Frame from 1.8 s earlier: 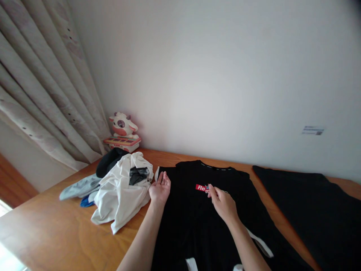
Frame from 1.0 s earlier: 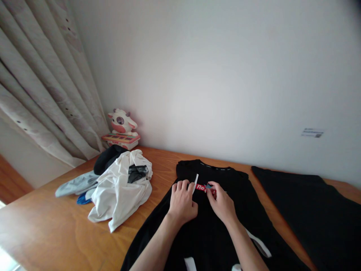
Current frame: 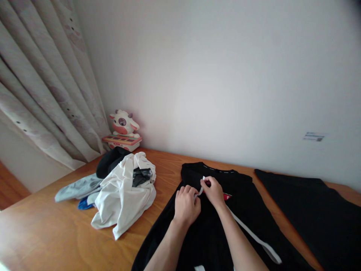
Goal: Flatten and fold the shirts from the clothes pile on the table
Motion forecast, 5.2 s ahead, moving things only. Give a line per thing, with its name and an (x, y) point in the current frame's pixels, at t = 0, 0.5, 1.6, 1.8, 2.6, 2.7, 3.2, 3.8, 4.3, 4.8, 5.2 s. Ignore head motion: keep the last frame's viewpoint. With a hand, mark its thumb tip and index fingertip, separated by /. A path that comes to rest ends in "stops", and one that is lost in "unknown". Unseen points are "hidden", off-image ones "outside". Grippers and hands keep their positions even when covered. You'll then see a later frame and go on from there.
black T-shirt with white trim: (209, 227) (213, 228) (218, 232) (218, 232) (217, 231) (217, 232) (217, 232) (215, 229) (214, 231) (218, 233) (218, 232)
left hand: (194, 198)/(198, 196) (198, 201)/(201, 202) (196, 212)/(204, 202) (191, 198)/(198, 195) (189, 203)/(194, 195) (190, 204)/(195, 193) (204, 201)/(199, 190) (200, 179)/(198, 172) (199, 177)/(199, 172) (213, 194)/(206, 182) (214, 195)/(206, 184)
right hand: (202, 180)/(204, 183) (210, 183)/(209, 178) (214, 185)/(208, 184) (212, 188)/(209, 181) (212, 183)/(210, 183) (215, 185)/(213, 180) (212, 185)/(215, 183) (214, 186)/(213, 180) (216, 190)/(214, 182) (237, 183)/(233, 177) (222, 189)/(220, 192)

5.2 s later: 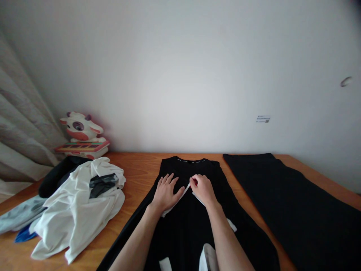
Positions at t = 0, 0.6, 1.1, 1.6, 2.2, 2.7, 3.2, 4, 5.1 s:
black T-shirt with white trim: (190, 222) (192, 222) (190, 223) (191, 226) (192, 233) (192, 243) (190, 241) (189, 252) (190, 249)
left hand: (184, 188)/(179, 178) (193, 196)/(194, 184) (193, 196)/(193, 183) (192, 196)/(193, 182) (180, 235)/(184, 216) outside/(126, 268) outside outside outside/(77, 270)
right hand: (192, 180)/(191, 183) (197, 187)/(194, 191) (196, 183)/(193, 179) (191, 180)/(190, 182) (199, 221)/(201, 203) outside outside outside outside/(272, 268)

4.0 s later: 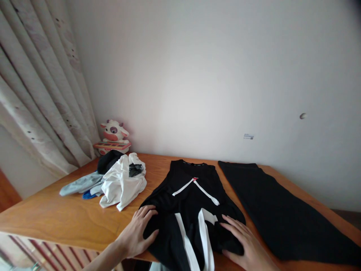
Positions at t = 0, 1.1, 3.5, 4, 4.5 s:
black T-shirt with white trim: (192, 208) (193, 201) hidden (190, 216) (192, 197)
left hand: (154, 231)/(158, 217) (136, 204)/(134, 205) unknown
right hand: (226, 250)/(220, 225) (246, 225)/(239, 222) unknown

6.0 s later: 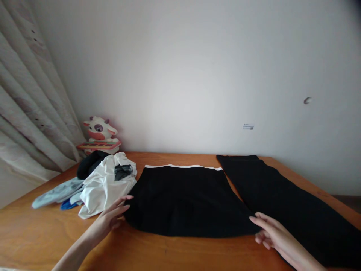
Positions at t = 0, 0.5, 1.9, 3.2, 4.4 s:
black T-shirt with white trim: (185, 200) (189, 203) (183, 226) (186, 222) (185, 223)
left hand: (128, 206)/(129, 199) (136, 207)/(134, 199) (117, 225)/(119, 217) (178, 187)/(175, 178) (150, 169)/(151, 170)
right hand: (248, 217)/(255, 219) (244, 217)/(252, 222) (255, 234)/(258, 231) (194, 185)/(199, 178) (215, 173)/(213, 175)

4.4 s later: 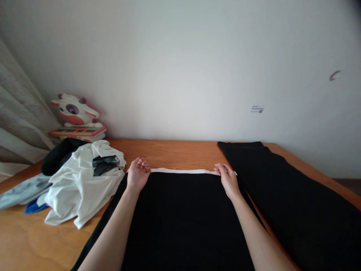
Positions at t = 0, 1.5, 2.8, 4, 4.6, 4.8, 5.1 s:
black T-shirt with white trim: (183, 222) (184, 220) (184, 219) (184, 216) (185, 219) (184, 219) (190, 218)
left hand: (140, 160)/(141, 161) (140, 158)/(138, 162) (141, 158)/(140, 162) (160, 169)/(157, 171) unknown
right hand: (218, 163)/(216, 166) (231, 160)/(224, 164) (229, 161)/(223, 165) (207, 177)/(210, 173) (211, 186)/(219, 177) (215, 190)/(220, 182) (225, 195)/(224, 190)

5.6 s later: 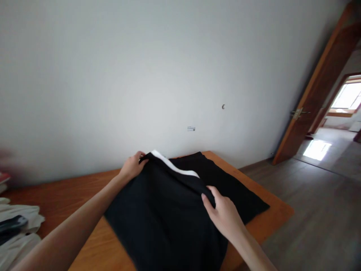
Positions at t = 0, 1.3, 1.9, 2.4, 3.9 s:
black T-shirt with white trim: (166, 215) (123, 224) stops
white T-shirt with dark print: (16, 233) (16, 233) (16, 233) (16, 233) (62, 259)
left hand: (147, 159)/(146, 156) (147, 234)/(155, 225) (92, 231)/(93, 225) unknown
right hand: (203, 194)/(203, 189) (210, 200)/(208, 194) (149, 216)/(145, 212) (145, 208)/(149, 200) (132, 217)/(134, 216)

